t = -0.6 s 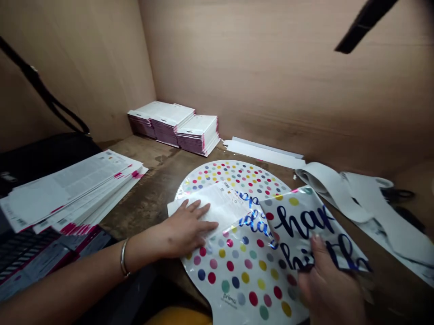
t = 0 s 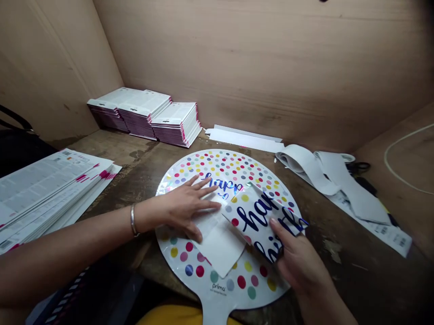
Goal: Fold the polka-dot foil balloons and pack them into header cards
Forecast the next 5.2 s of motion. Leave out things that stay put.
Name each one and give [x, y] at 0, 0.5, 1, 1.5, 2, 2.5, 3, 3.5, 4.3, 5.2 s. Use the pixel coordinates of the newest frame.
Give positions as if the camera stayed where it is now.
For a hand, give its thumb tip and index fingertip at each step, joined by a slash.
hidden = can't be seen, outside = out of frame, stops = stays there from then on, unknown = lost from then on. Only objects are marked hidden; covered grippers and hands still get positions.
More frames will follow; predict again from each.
folded polka-dot foil birthday balloon: [263, 221] [249, 237] [275, 221] [255, 238] hidden hidden hidden hidden hidden hidden
white printed header card sleeve: [214, 233] [202, 215] [216, 218] [216, 223] [221, 232] [221, 224] [222, 216] stops
left hand: [198, 241]/[221, 206] [213, 263]/[227, 204] [214, 254]/[228, 198] [211, 259]/[230, 201] [214, 272]/[240, 211] [215, 246]/[228, 223] [206, 238]/[218, 222] [208, 239]/[217, 218] [207, 238]/[216, 218] [205, 237]/[216, 218]
right hand: [270, 213]/[273, 204] [256, 223]/[254, 216] [271, 217]/[268, 210] [259, 224]/[258, 219] [241, 231]/[241, 243] [247, 244]/[237, 232] [233, 227]/[231, 231] [219, 236]/[213, 237] [222, 240]/[214, 242] [235, 230]/[235, 237]

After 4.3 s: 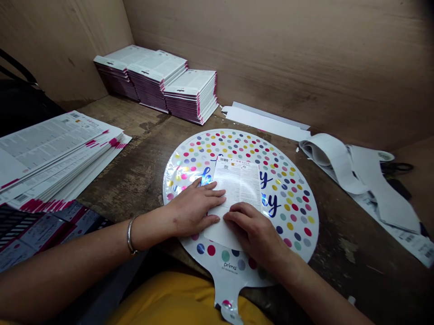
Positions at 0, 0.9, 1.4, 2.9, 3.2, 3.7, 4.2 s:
white printed header card sleeve: [234, 199] [235, 200] [236, 200] [235, 190] [233, 190] [237, 190] [237, 187]
left hand: [218, 219]/[229, 201] [216, 218]/[228, 201] [212, 215]/[225, 198] [221, 214]/[220, 205] [217, 212]/[221, 182] [244, 218]/[239, 197] [241, 218]/[239, 199]
right hand: [234, 223]/[225, 224] [250, 216]/[249, 222] [274, 255]/[270, 260] [248, 220]/[252, 223] [243, 214]/[256, 216] [279, 216]/[272, 214] [276, 228]/[276, 207]

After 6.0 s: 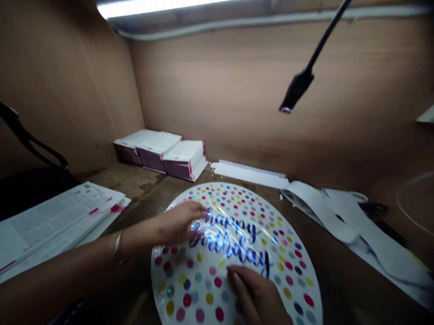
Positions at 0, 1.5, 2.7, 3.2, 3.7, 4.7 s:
polka-dot foil birthday balloon: [231, 246] [233, 247] hidden [309, 160] [243, 226] [231, 239]
left hand: [199, 232]/[208, 217] [215, 291]/[223, 285] [229, 237]/[229, 214] [281, 216]/[282, 198] [205, 230]/[204, 207] [178, 236]/[186, 236]
right hand: [235, 272]/[225, 268] [234, 286]/[222, 282] unknown

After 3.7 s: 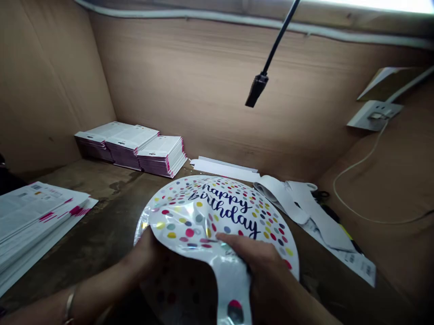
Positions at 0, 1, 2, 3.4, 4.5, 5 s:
polka-dot foil birthday balloon: [217, 218] [208, 232] [210, 216] [211, 222] [220, 230] [196, 267]
left hand: [180, 226]/[180, 203] [154, 234]/[163, 234] [159, 207]/[154, 212] [178, 261]/[186, 234] [205, 247]/[209, 246] [166, 277]/[177, 263]

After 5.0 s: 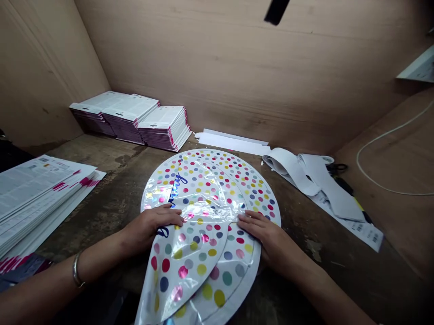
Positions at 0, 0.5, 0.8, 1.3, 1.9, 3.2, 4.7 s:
polka-dot foil birthday balloon: [202, 230] [216, 199] [209, 191] [206, 195] [212, 194] [203, 194] [206, 211]
right hand: [249, 241]/[234, 221] [244, 216]/[237, 211] [240, 198]/[242, 205] [238, 196]/[240, 202] [241, 196]/[243, 186] unknown

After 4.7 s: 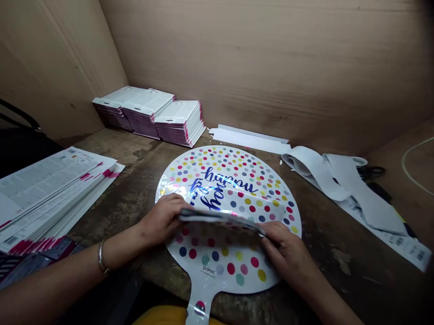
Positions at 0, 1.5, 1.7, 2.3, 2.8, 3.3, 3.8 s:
polka-dot foil birthday balloon: [222, 209] [218, 229] [218, 226] [219, 211] [219, 213] [231, 212] [230, 213]
left hand: [186, 215]/[193, 217] [177, 225]/[188, 223] [177, 228]/[189, 227] [187, 209]/[190, 203] [204, 212]/[209, 200] [220, 220]/[222, 197] [217, 224]/[224, 198]
right hand: [262, 236]/[251, 232] [266, 255]/[250, 237] [255, 258]/[237, 235] [249, 212]/[251, 218] [245, 214]/[248, 222] [248, 208]/[253, 194] [230, 197]/[232, 197]

